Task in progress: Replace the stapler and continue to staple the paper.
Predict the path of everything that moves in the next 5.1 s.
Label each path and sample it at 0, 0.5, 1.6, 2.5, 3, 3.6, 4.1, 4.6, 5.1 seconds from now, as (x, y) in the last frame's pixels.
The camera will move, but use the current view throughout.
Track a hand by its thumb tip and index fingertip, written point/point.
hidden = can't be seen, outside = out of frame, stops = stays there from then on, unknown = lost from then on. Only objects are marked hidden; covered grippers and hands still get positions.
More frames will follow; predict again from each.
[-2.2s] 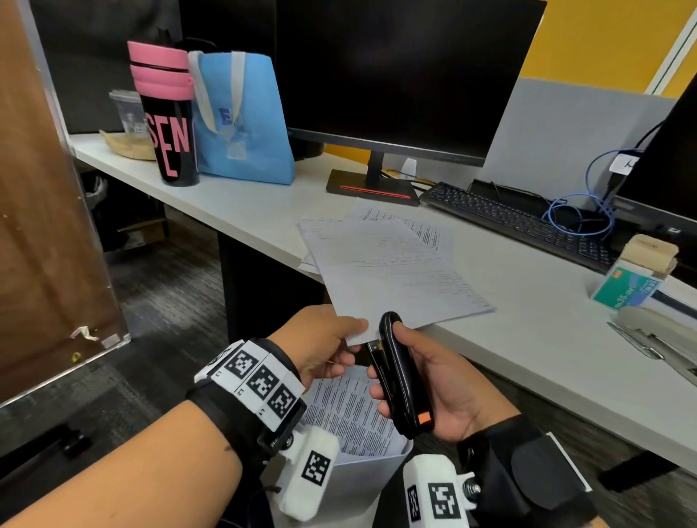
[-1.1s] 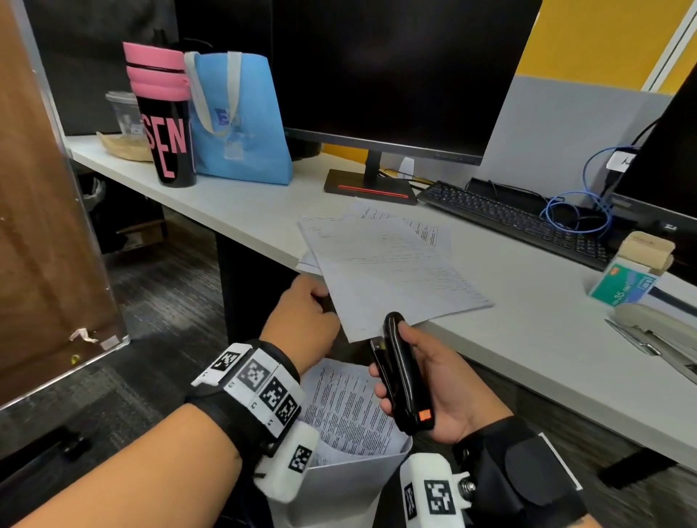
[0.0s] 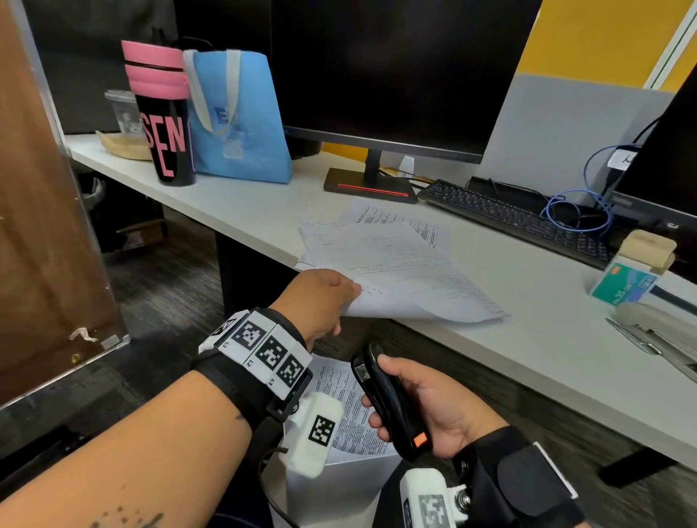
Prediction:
black stapler with orange tag: (391, 400) (426, 361) (547, 316) stops
paper set with faint, nearly blank top page: (394, 272) (391, 271) (396, 277) (354, 337) (350, 375) (364, 377) (353, 406) (343, 407) (343, 407)
printed paper set with red writing: (401, 220) (401, 220) (401, 220) (401, 220) (401, 220) (401, 220) (401, 220) (401, 220) (380, 242)
left hand: (356, 281)/(357, 293) (343, 265)/(342, 277) (329, 301)/(339, 271) (290, 321)/(293, 311) (307, 336)/(309, 332) (316, 356)/(324, 347) (308, 362)/(322, 360) (342, 310)/(347, 303) (371, 327)/(372, 278)
right hand: (375, 361)/(357, 387) (407, 354)/(390, 355) (445, 270)/(461, 257) (403, 346)/(402, 330) (419, 362)/(420, 366) (430, 380)/(428, 384) (412, 386)/(403, 387) (413, 293)/(403, 283) (420, 275)/(419, 287)

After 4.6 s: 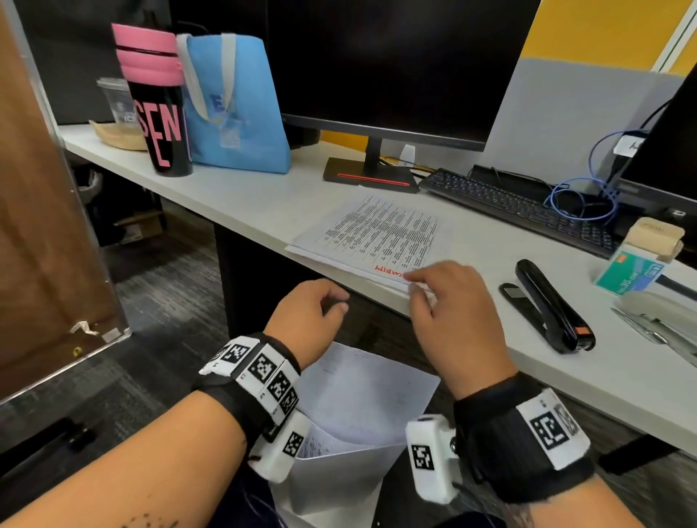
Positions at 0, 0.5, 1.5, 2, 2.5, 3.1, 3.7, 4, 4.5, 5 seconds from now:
black stapler with orange tag: (552, 307) (552, 307) (534, 279) (487, 320) (390, 371) (387, 377) (407, 360) (407, 378) (394, 396) (403, 378)
printed paper set with red writing: (378, 237) (381, 232) (408, 270) (402, 258) (411, 266) (408, 265) (409, 263) (410, 263) (401, 256) (409, 262)
left hand: (343, 302)/(348, 294) (372, 318)/(373, 268) (348, 287)/(356, 306) (357, 277)/(360, 292) (361, 298)/(359, 306) (385, 305)/(386, 326) (335, 306)/(346, 275) (365, 300)/(374, 300) (354, 261)/(356, 273) (351, 264)/(345, 265)
right hand: (415, 284)/(404, 273) (422, 265)/(421, 277) (519, 280)/(540, 270) (458, 290)/(452, 310) (382, 320)/(358, 352) (366, 321)/(346, 349) (396, 309)/(371, 343) (395, 326)/(367, 359) (378, 352)/(355, 386) (395, 327)/(366, 357)

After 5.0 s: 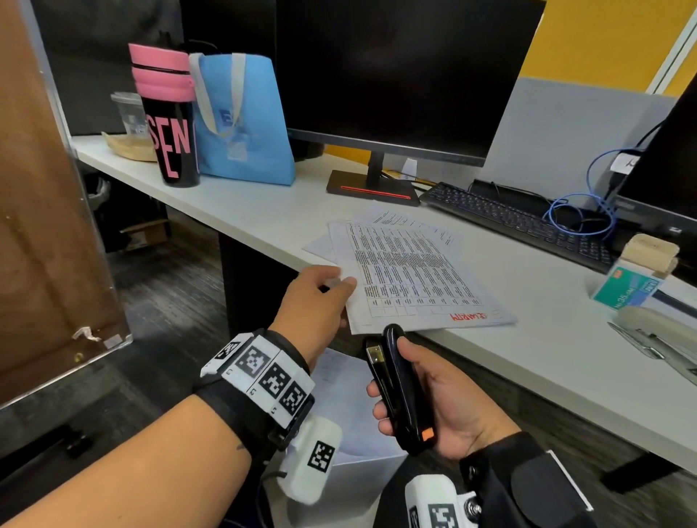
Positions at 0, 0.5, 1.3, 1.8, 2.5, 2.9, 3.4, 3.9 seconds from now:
black stapler with orange tag: (402, 389) (394, 375) (401, 375) (391, 399) (389, 400) (400, 374) (391, 366) (393, 363)
left hand: (353, 275)/(347, 276) (362, 308)/(359, 322) (347, 301)/(348, 298) (364, 287)/(366, 298) (360, 288)/(368, 293) (348, 292)/(344, 310) (378, 301)/(381, 326) (371, 296)/(375, 311)
right hand: (395, 338)/(366, 366) (383, 325)/(357, 356) (389, 325)/(362, 354) (374, 356)/(352, 381) (375, 358)/(351, 383) (395, 327)/(366, 354) (377, 320)/(352, 350) (381, 318)/(353, 348)

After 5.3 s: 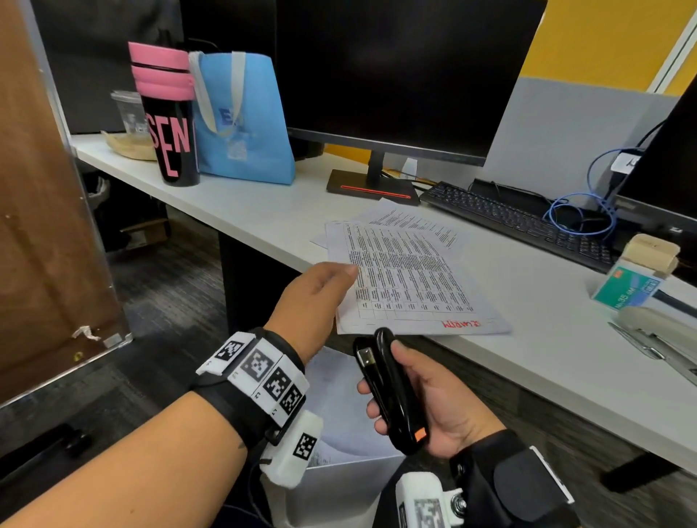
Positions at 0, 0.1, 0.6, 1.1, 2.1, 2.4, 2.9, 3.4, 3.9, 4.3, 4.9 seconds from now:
black stapler with orange tag: (392, 390) (400, 383) (393, 375) (391, 383) (396, 391) (396, 388) (423, 357) (559, 320) (565, 323) stops
printed paper set with red writing: (405, 278) (405, 277) (401, 275) (403, 276) (397, 261) (398, 265) (396, 264) (389, 272) (400, 254) (424, 213) (372, 318)
left hand: (358, 262)/(358, 269) (347, 266)/(328, 263) (353, 297)/(345, 318) (389, 313)/(390, 332) (358, 276)/(358, 290) (347, 263)/(346, 284) (354, 254)/(357, 276) (341, 292)/(342, 279) (377, 279)/(383, 243) (372, 320)/(390, 295) (316, 305)/(319, 283)
right hand: (385, 343)/(356, 370) (397, 336)/(363, 364) (392, 326)/(357, 354) (380, 326)/(351, 349) (385, 347)/(362, 371) (385, 343)/(364, 371) (422, 347)/(387, 346) (536, 297)/(553, 301) (523, 261)/(526, 268) (471, 288)/(457, 279) (414, 341)/(421, 327)

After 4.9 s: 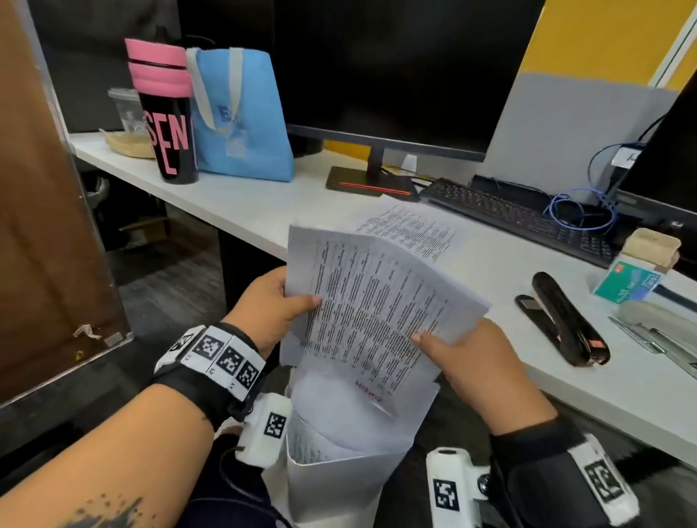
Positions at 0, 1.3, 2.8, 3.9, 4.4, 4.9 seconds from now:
black stapler with orange tag: (565, 320) (565, 320) (565, 320) (565, 320) (565, 320) (543, 302)
printed paper set with red writing: (372, 314) (368, 397) (360, 398) (353, 410) stops
printed paper set with black text only: (403, 229) (403, 229) (403, 229) (403, 229) (388, 281) (417, 283)
left hand: (316, 302)/(319, 279) (321, 365)/(329, 360) (313, 381)/(310, 367) (344, 287)/(345, 266) (333, 283)/(339, 292) (359, 312)/(359, 325)
right hand: (414, 336)/(421, 323) (432, 416)/(430, 415) (418, 395)/(413, 399) (391, 304)/(416, 258) (491, 315)/(459, 293) (523, 315)/(537, 308)

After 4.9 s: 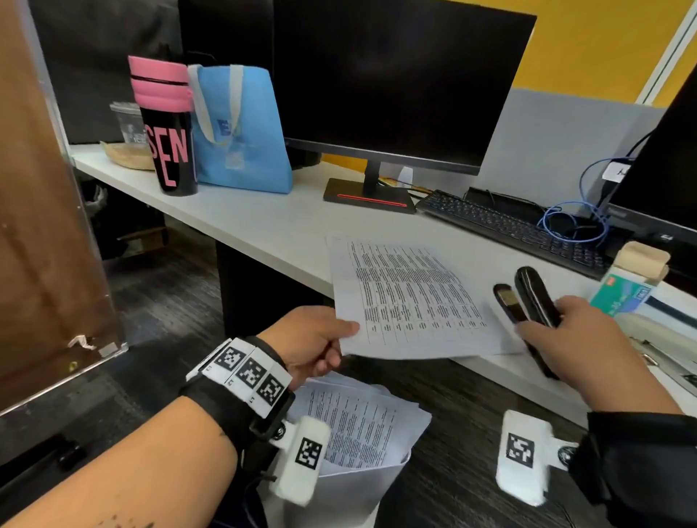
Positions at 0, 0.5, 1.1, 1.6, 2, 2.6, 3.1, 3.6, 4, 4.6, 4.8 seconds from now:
black stapler with orange tag: (536, 316) (396, 397) (390, 404) (400, 394) (397, 399) (408, 383) (393, 419) (389, 423) (400, 394) (389, 380) (389, 384)
printed paper set with black text only: (412, 297) (401, 284) (403, 287) (405, 285) (403, 286) (407, 283) (404, 281) (397, 276) (390, 278) (398, 284) (398, 283)
left hand: (355, 325)/(355, 338) (358, 314)/(354, 330) (392, 329)/(388, 357) (371, 318)/(373, 327) (397, 323)/(395, 347) (354, 310)/(350, 313) (367, 297)/(371, 301) (369, 293)/(371, 298) (351, 301)/(347, 312) (362, 320)/(363, 337) (384, 312)/(384, 343)
right hand: (517, 328)/(530, 321) (374, 354)/(360, 389) (373, 348)/(351, 377) (389, 340)/(361, 372) (382, 341)/(355, 364) (403, 325)/(371, 361) (377, 368)/(354, 404) (374, 373)/(351, 403) (397, 342)/(365, 369) (378, 331)/(356, 364) (374, 331)/(353, 359)

